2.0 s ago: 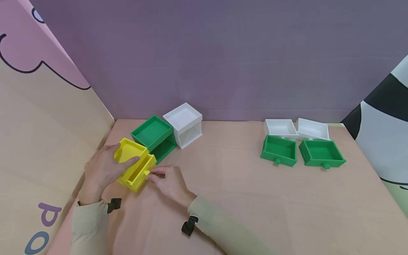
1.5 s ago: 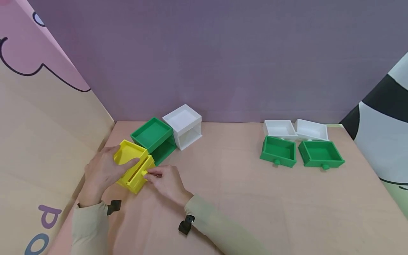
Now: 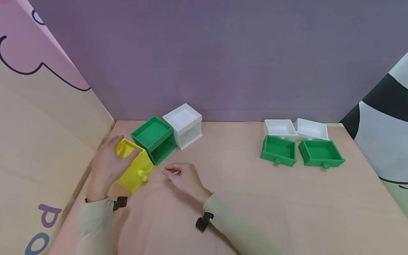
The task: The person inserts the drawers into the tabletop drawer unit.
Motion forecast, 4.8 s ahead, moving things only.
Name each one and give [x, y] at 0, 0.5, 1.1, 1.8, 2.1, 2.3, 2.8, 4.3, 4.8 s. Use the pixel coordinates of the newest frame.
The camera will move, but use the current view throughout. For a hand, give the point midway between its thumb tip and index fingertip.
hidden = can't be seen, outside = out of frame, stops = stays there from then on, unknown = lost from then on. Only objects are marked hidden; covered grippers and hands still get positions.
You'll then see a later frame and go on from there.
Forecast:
green drawer: [279, 150] [279, 150] [279, 150] [279, 150] [278, 149] [278, 149] [278, 149] [273, 154] [266, 155]
left hand: [142, 142] [154, 138] stops
right hand: [173, 168] [205, 162] [239, 158] [281, 157] [284, 160] [282, 160] [281, 160] [283, 165] [277, 164]

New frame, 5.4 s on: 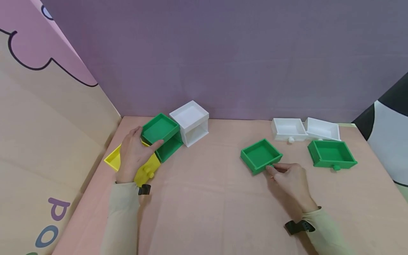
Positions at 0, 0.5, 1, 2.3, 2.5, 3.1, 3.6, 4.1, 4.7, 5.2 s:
green drawer: [261, 156] [250, 157] [238, 158] [195, 165] [191, 163] [182, 160] [180, 157] [179, 156] stops
right hand: [274, 165] [263, 165] [253, 167] [213, 168] [209, 167] [200, 164] [198, 161] [196, 159] [194, 160] [195, 165]

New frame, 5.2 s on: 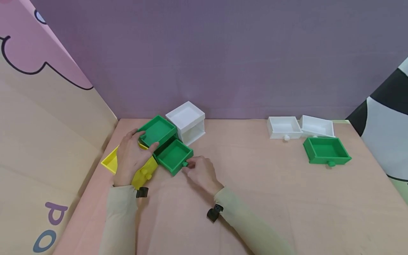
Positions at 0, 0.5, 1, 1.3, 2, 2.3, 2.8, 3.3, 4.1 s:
green drawer: [174, 157] [173, 156] [172, 154] [172, 154] [171, 154] [171, 153] [170, 152] stops
right hand: [192, 165] [191, 162] [190, 160] [190, 161] [189, 160] [188, 159] [187, 158] [186, 157] [183, 154]

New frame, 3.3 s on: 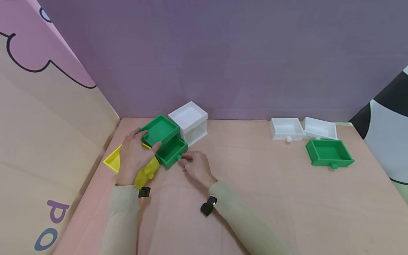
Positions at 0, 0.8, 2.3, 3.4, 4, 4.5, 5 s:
right hand: [188, 157] [185, 154] [185, 154] [267, 159] [308, 162] [340, 164] [340, 165]

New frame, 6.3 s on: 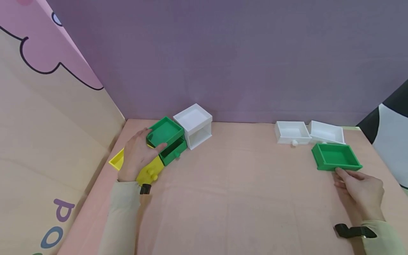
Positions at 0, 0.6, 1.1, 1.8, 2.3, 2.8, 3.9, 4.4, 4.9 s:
green drawer: [337, 157] [336, 157] [336, 158] [328, 160] [315, 160] [310, 159] [278, 154] [272, 153] [261, 152]
right hand: [345, 169] [344, 169] [345, 169] [339, 166] [331, 167] [316, 168] [289, 165] [282, 164] [273, 164]

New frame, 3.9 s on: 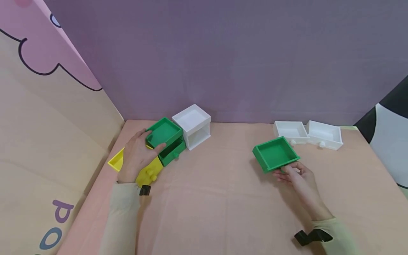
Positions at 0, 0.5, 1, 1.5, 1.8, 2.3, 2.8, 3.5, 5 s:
green drawer: [276, 154] [269, 153] [259, 152] [245, 155] [235, 156] [218, 156] [202, 155] [184, 154] [176, 151]
right hand: [288, 165] [280, 164] [271, 163] [258, 166] [249, 166] [233, 164] [218, 164] [202, 162] [192, 157]

